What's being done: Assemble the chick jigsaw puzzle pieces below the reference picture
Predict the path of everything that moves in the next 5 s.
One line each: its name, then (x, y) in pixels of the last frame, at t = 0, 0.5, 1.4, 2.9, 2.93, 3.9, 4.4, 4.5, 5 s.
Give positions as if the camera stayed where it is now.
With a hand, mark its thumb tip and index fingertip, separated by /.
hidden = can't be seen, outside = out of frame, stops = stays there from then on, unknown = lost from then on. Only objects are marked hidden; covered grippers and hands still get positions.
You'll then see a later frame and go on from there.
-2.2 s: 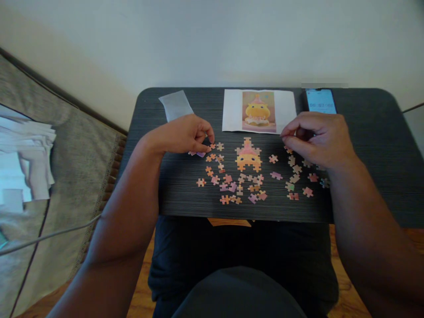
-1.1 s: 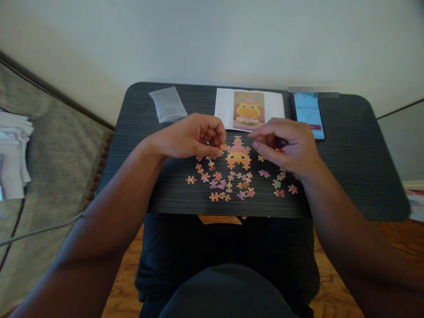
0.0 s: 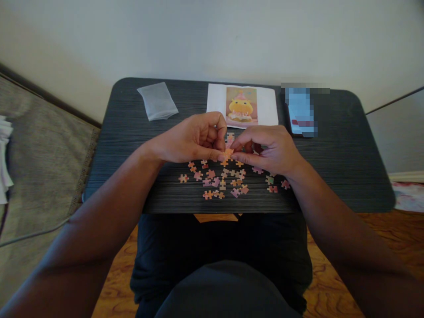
orange jigsaw piece: (228, 154) (229, 153) (230, 153) (232, 162) stops
left hand: (229, 162)/(221, 141) (226, 153)/(219, 136) (231, 149)/(223, 138) (229, 161)/(225, 167) (229, 161)/(225, 166) (226, 161)/(225, 166) (221, 158)/(223, 164) stops
right hand: (230, 160)/(232, 153) (232, 162)/(237, 158) (233, 161)/(235, 156) (240, 167)/(240, 165) (240, 166)/(240, 165) (243, 159)/(243, 160) (242, 164)/(241, 163) (240, 165)/(240, 162) (237, 166)/(238, 164)

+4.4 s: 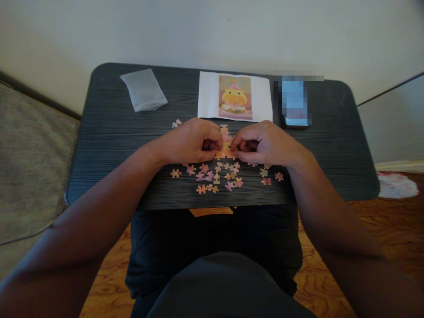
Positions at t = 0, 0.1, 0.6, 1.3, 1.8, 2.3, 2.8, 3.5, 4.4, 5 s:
orange jigsaw piece: (224, 154) (224, 154) (224, 154) (241, 148) (245, 153) stops
left hand: (215, 152)/(216, 157) (215, 152)/(216, 157) (216, 152)/(216, 157) (216, 150)/(219, 154) (218, 147)/(230, 149) (222, 146)/(229, 152) (220, 142)/(231, 142) (187, 120)/(191, 123) (181, 132)/(180, 130) (185, 152)/(190, 147)
right hand: (235, 157)/(235, 156) (234, 158)/(234, 156) (230, 159)/(232, 158) (241, 154)/(242, 149) (247, 157)/(250, 153) (251, 131)/(255, 132) (260, 122)/(264, 123) (262, 117)/(264, 126) (259, 120)/(260, 127) (258, 120)/(260, 128)

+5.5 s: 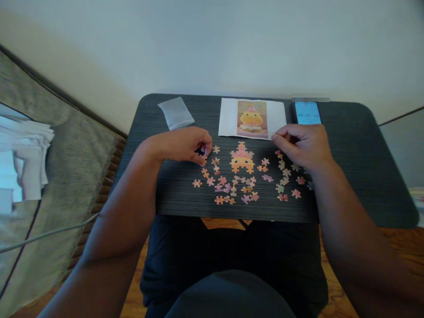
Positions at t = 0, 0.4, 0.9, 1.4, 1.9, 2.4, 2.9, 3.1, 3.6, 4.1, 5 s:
yellow-orange jigsaw piece: (205, 159) (218, 155) (244, 162) (246, 161) (246, 161) (243, 166) (243, 168) (244, 168) (244, 167) (243, 167) (241, 166)
left hand: (204, 163)/(205, 158) (219, 158)/(216, 155) (243, 163)/(243, 159) (243, 161)/(243, 157) (247, 163)/(245, 157) (239, 168)/(238, 174) (239, 170)/(233, 177) (239, 170)/(233, 176) (238, 169)/(232, 177) (236, 166)/(235, 173) (236, 162)/(230, 170)
right hand: (273, 139)/(275, 145) (270, 140)/(273, 148) (248, 169)/(250, 164) (250, 165)/(249, 160) (248, 167)/(247, 163) (248, 172)/(247, 170) (247, 173)/(248, 171) (248, 173)/(251, 172) (250, 171)/(250, 172) (251, 169)/(250, 170) (249, 170)/(247, 168)

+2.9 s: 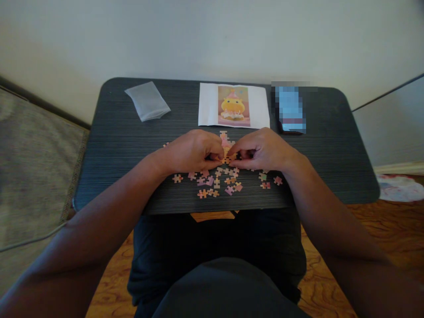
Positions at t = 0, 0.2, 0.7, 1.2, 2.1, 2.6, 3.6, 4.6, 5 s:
left hand: (221, 161)/(216, 168) (221, 161)/(216, 168) (220, 160)/(215, 169) (218, 157)/(218, 165) (218, 154)/(212, 162) (222, 160)/(219, 169) (221, 157)/(212, 166) (220, 165)/(209, 168) (214, 150)/(213, 156)
right hand: (231, 164)/(232, 162) (232, 163)/(235, 162) (234, 161)/(234, 162) (235, 160)/(234, 161) (232, 161)/(231, 159) (233, 160)/(233, 158) (234, 158)/(232, 159) (234, 163)/(239, 167) (240, 150)/(243, 157)

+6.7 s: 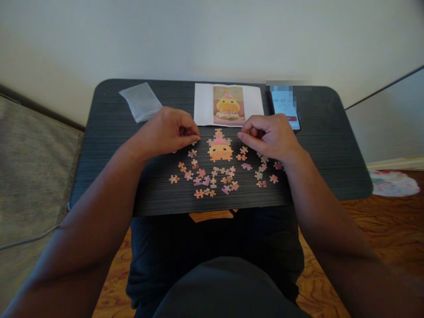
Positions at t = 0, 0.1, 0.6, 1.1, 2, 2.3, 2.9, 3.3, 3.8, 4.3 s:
left hand: (199, 139)/(197, 142) (195, 140)/(193, 142) (194, 140)/(192, 143) (190, 138)/(187, 139) (181, 144)/(180, 141) (181, 144)/(179, 141) (182, 143)/(177, 142) (184, 145)/(180, 141) stops
right hand: (240, 138)/(245, 140) (241, 136)/(246, 139) (258, 122)/(264, 128) (262, 118)/(267, 125) (259, 118)/(265, 125) (260, 119)/(264, 125) (257, 116)/(264, 125) (254, 119)/(262, 128) (207, 195)/(202, 189) (204, 196)/(208, 191)

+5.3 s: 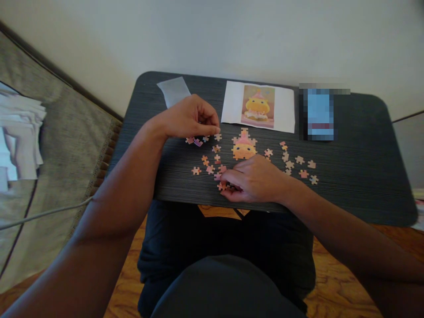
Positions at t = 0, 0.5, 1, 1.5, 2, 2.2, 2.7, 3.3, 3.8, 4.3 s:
orange jigsaw piece: (265, 159) (265, 159) (265, 159) (265, 159) (265, 159) (265, 159) (264, 159) (262, 160) (255, 141) (257, 135)
pink and orange jigsaw piece: (222, 186) (223, 188) (283, 129) (279, 130) (281, 134) (276, 153) (266, 152) (253, 150) (247, 140) (244, 133)
left hand: (222, 137)/(215, 136) (221, 135)/(216, 134) (223, 137)/(218, 134) (230, 140)/(227, 139) (226, 136)/(224, 137) (227, 135)/(223, 137) (229, 139)/(228, 138) (254, 154)/(254, 155) (253, 140)/(253, 138) (246, 132)/(244, 132)
right hand: (224, 188)/(226, 184) (227, 189)/(227, 186) (279, 131)/(279, 130) (279, 128)/(287, 123) (276, 135)/(278, 132) (272, 157)/(274, 154) (265, 165)/(265, 162) (264, 165)/(265, 164) (250, 146)/(257, 143) (255, 135)/(258, 130)

